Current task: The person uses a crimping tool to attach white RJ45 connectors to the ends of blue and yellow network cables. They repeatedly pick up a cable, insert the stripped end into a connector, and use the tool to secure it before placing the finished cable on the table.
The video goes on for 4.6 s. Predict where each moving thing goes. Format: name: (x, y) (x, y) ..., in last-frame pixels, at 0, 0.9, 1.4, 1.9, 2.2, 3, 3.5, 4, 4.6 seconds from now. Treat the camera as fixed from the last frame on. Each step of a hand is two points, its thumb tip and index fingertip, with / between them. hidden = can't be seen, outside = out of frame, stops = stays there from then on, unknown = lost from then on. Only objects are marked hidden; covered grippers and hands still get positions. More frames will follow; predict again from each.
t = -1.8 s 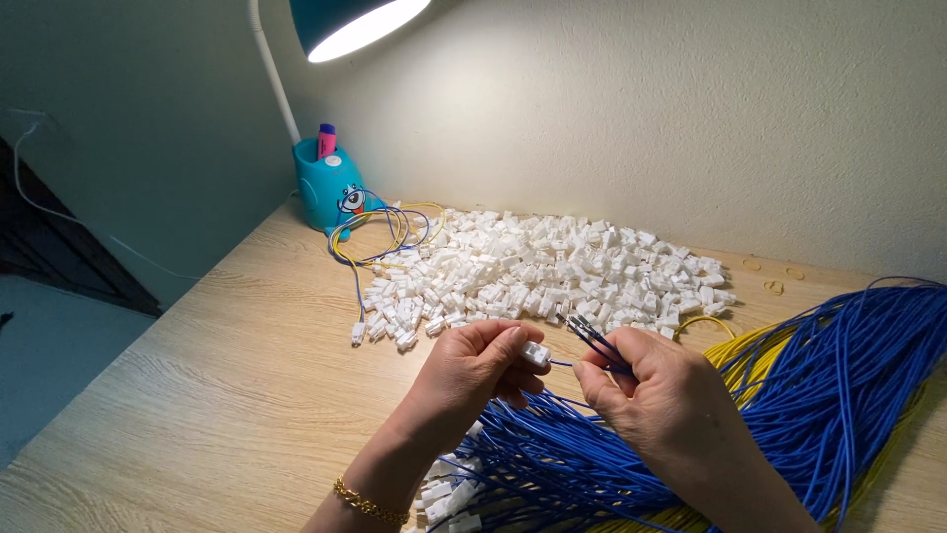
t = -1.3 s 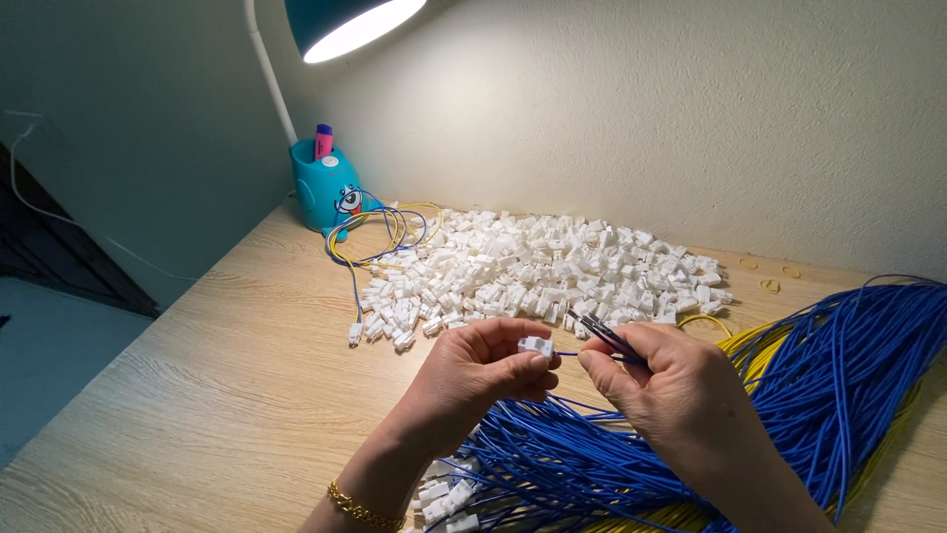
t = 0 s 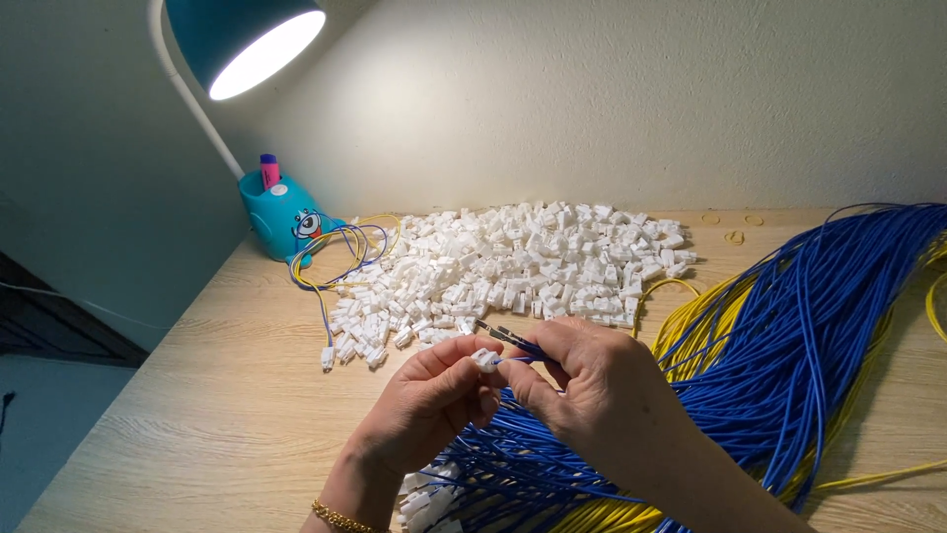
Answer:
blue wire with metal terminal: (527, 346) (541, 339) (546, 337) (555, 288) (544, 294) (535, 308) (519, 334) (562, 328) (580, 321)
left hand: (473, 364)/(500, 350) (487, 365)/(503, 341) (494, 361)/(505, 334) (420, 363)/(434, 335) (491, 316)/(484, 301) (513, 300)/(498, 274) (470, 315)/(488, 306) (483, 330)/(492, 332) (498, 352)/(503, 321)
right hand: (506, 369)/(516, 374) (523, 357)/(550, 372) (515, 359)/(524, 364) (556, 311)/(532, 322) (549, 318)/(541, 333) (538, 326)/(525, 338) (524, 350)/(522, 361) (533, 347)/(529, 346) (544, 349)/(551, 357)

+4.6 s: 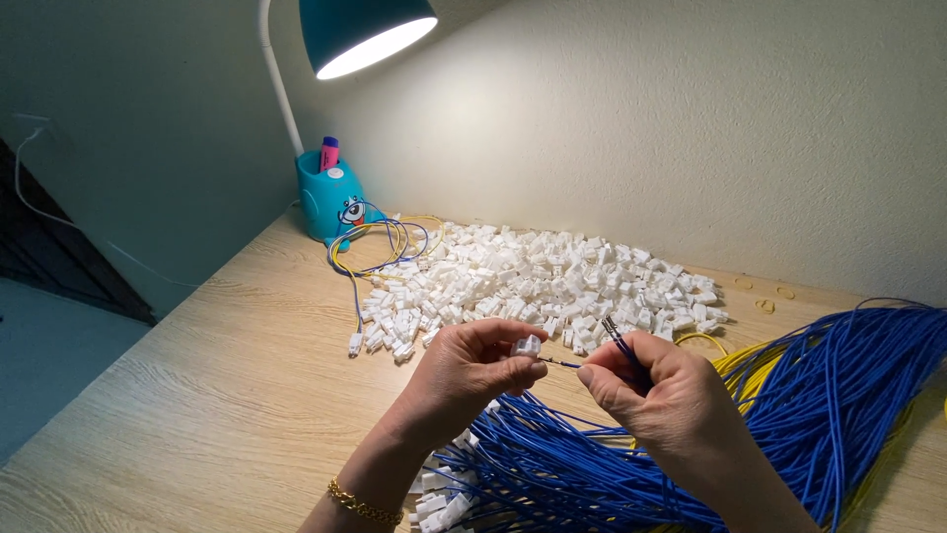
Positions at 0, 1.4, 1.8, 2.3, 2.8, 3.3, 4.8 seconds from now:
white plastic connector: (527, 346) (540, 378) (539, 378) (541, 379) (545, 382) (540, 377) hidden
blue wire with metal terminal: (568, 364) (566, 388) (565, 392) (567, 387) (596, 395) (561, 384) hidden
blue wire with metal terminal: (627, 354) (606, 368) (602, 374) (611, 368) (600, 378) (605, 368) (623, 332)
left hand: (543, 369)/(550, 340) (552, 401)/(565, 375) (553, 399)/(565, 381) (556, 400)/(566, 382) (565, 403)/(580, 384) (555, 400)/(569, 382) (568, 342)/(569, 336)
right hand: (587, 374)/(591, 383) (580, 395)/(592, 409) (577, 399)/(591, 413) (583, 395)/(592, 410) (570, 398)/(578, 409) (573, 387)/(587, 404) (625, 344)/(626, 365)

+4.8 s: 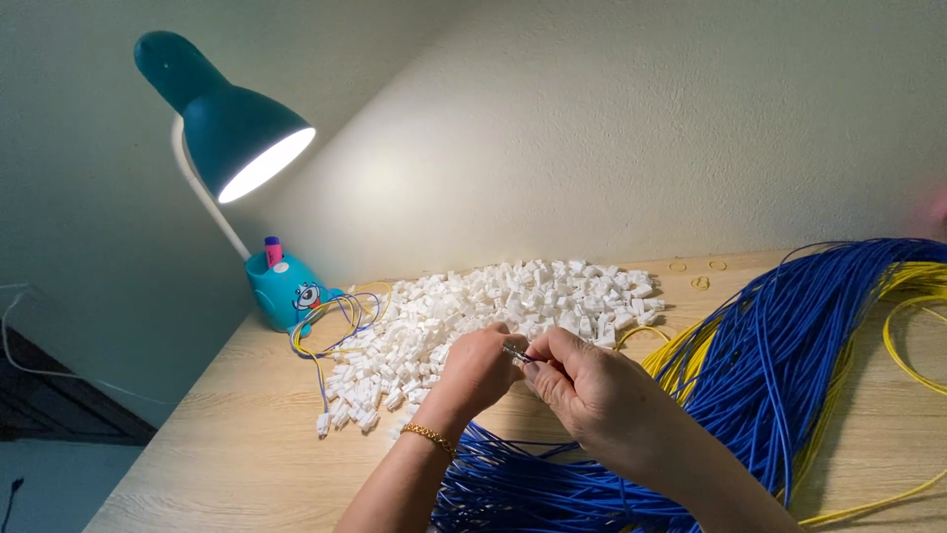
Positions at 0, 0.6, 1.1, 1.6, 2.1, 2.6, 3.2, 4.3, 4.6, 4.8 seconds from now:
white plastic connector: hidden hidden hidden (467, 408) (466, 373) (472, 375) (489, 385) (478, 388) hidden hidden
blue wire with metal terminal: hidden hidden hidden (496, 385) (502, 386) (501, 385) (533, 397) (498, 399) hidden hidden
blue wire with metal terminal: (525, 358) (519, 371) (500, 387) (507, 369) (525, 370) (527, 372) (522, 373) (524, 379) (539, 352) (525, 352)
left hand: (521, 369)/(522, 363) (510, 376)/(522, 362) (473, 381)/(489, 379) (467, 378)/(480, 384) (451, 373)/(465, 354) (455, 370)/(467, 361) (474, 379)/(483, 374) (465, 381)/(470, 372) (424, 413)/(408, 448) (474, 392)/(460, 387)
right hand: (528, 370)/(536, 388) (524, 383)/(536, 402) (504, 400)/(505, 411) (508, 392)/(506, 394) (513, 399)/(517, 395) (518, 393)/(524, 391) (515, 400)/(524, 403) (503, 393)/(532, 420) (528, 371)/(519, 385) (527, 369)/(539, 351)

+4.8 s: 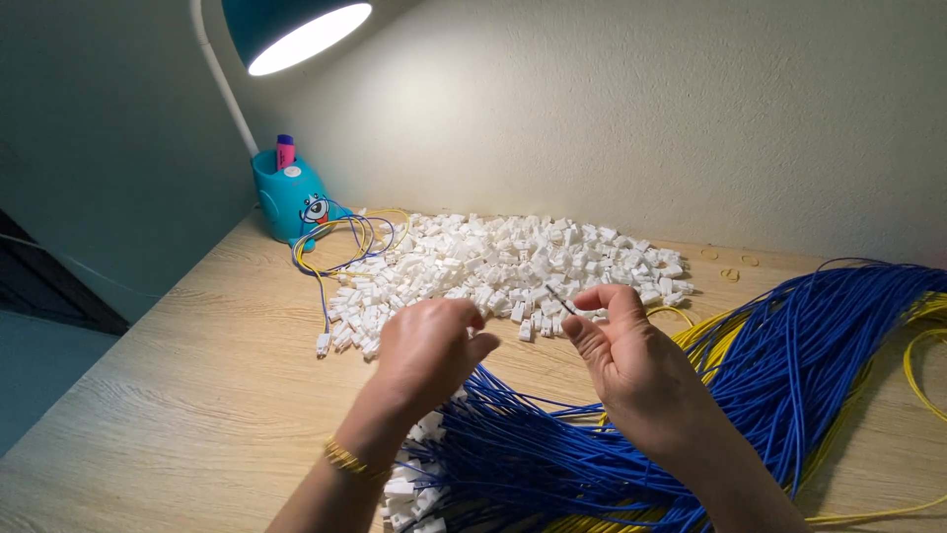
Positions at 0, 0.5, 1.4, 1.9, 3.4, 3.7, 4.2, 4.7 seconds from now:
white plastic connector: hidden hidden (515, 320) (522, 325) (533, 329) (536, 328) (487, 313) hidden
blue wire with metal terminal: (568, 308) (550, 326) (545, 334) (551, 340) (575, 347) (576, 345) (534, 361) hidden
left hand: (497, 340)/(480, 333) (522, 335)/(524, 334) (502, 313)/(508, 306) (513, 307)/(520, 320) (524, 315)/(527, 321) (524, 317)/(526, 323) (485, 302)/(481, 296) (393, 337)/(397, 323)
right hand: (571, 326)/(581, 310) (567, 332)/(571, 334) (560, 343)/(558, 340) (565, 346)/(568, 350) (562, 345)/(564, 347) (559, 342)/(562, 344) (565, 336)/(579, 308) outside

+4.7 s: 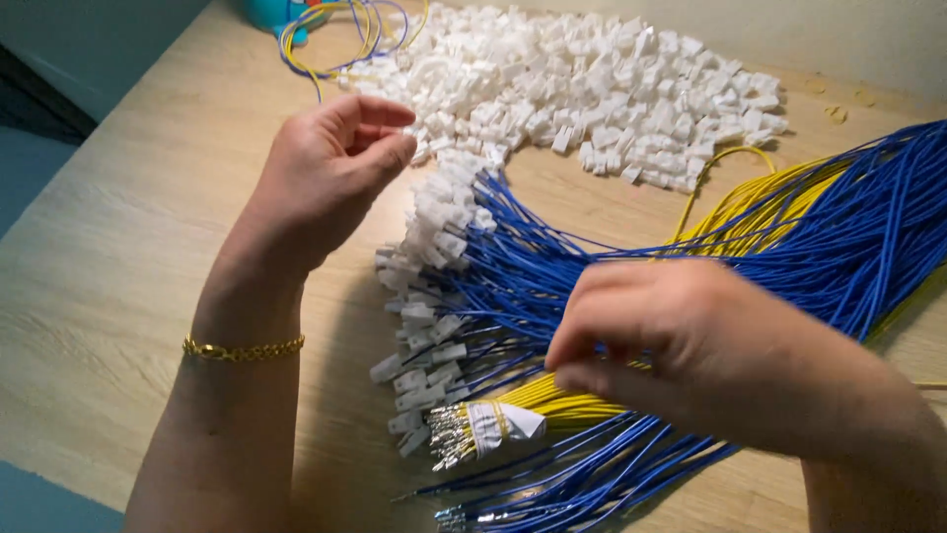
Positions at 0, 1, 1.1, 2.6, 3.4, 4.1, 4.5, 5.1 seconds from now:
blue wire with metal terminal: hidden hidden hidden (653, 151) (657, 139) (661, 143) (632, 153) (635, 159)
blue wire with metal terminal: hidden hidden hidden hidden (722, 102) (736, 107) (691, 118) (694, 120)
right hand: (555, 381)/(569, 380) (596, 529)/(604, 511) (604, 529)/(602, 510) (647, 175)/(628, 188) (714, 131)/(684, 157) (696, 153)/(693, 172) (669, 160)/(671, 181) (668, 167)/(671, 179)

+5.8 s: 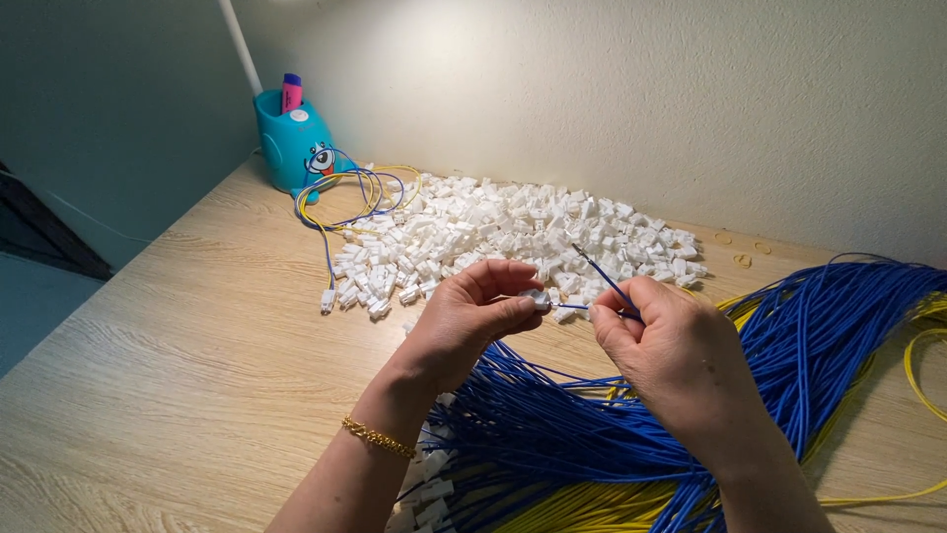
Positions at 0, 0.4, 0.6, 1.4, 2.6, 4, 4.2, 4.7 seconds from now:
blue wire with metal terminal: (608, 280) (604, 280) (604, 280) (591, 289) (580, 291) (661, 248) (608, 270) (604, 275)
left hand: (535, 305)/(533, 275) (537, 305)/(536, 276) (537, 306)/(540, 279) (543, 316)/(549, 285) (551, 321)/(554, 295) (483, 330)/(490, 308) (559, 317)/(553, 289) (553, 308)/(553, 316)
right hand: (600, 313)/(608, 324) (593, 312)/(601, 321) (592, 312)/(597, 318) (583, 320)/(591, 331) (569, 319)/(577, 327) (647, 269)/(618, 270) (633, 275)/(625, 283) (625, 288)/(621, 289)

